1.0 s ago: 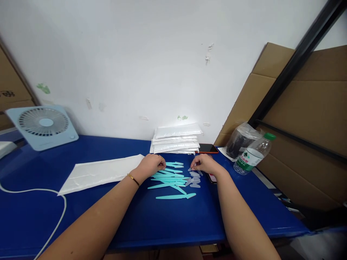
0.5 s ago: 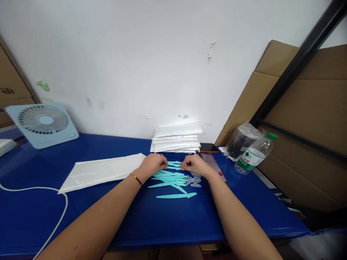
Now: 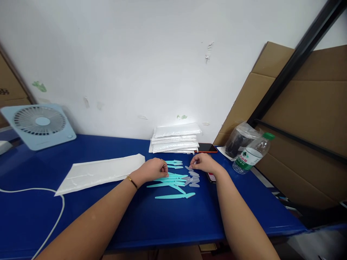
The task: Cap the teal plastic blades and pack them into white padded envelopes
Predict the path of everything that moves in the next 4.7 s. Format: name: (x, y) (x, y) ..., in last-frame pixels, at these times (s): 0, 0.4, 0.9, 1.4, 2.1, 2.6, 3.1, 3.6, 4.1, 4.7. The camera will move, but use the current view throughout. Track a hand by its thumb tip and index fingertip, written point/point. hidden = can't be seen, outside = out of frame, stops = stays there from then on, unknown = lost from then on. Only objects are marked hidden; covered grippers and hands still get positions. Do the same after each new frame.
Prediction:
teal plastic blade: (173, 176) (170, 172) (171, 170) (172, 169) (174, 167) (174, 167) (174, 167) (174, 167) hidden hidden
clear plastic blade cap: (189, 168) (187, 164) (186, 168) (182, 169) (181, 167) (181, 167) hidden hidden hidden hidden
clear plastic blade cap: hidden hidden hidden hidden (192, 171) (189, 168) (186, 168) (184, 167) (183, 165) (179, 169)
left hand: (169, 175)/(165, 174) (168, 165)/(165, 168) (166, 168)/(164, 170) (164, 168)/(164, 169) (169, 172)/(168, 170) (167, 168)/(167, 168) (165, 167)/(166, 169) (164, 165)/(165, 167) (164, 165)/(166, 167) (165, 169)/(165, 168)
right hand: (191, 167)/(192, 166) (189, 164)/(186, 161) (189, 168)/(189, 168) (185, 170)/(184, 168) (192, 167)/(191, 166) (190, 170)/(189, 168) (187, 169)/(185, 168) (186, 168)/(184, 165) (185, 166)/(183, 164) (196, 175)/(194, 171)

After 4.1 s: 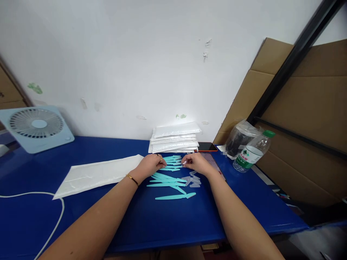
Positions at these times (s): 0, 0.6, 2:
right hand: (185, 166)/(183, 164) (196, 175)/(194, 171) (187, 168)/(185, 167)

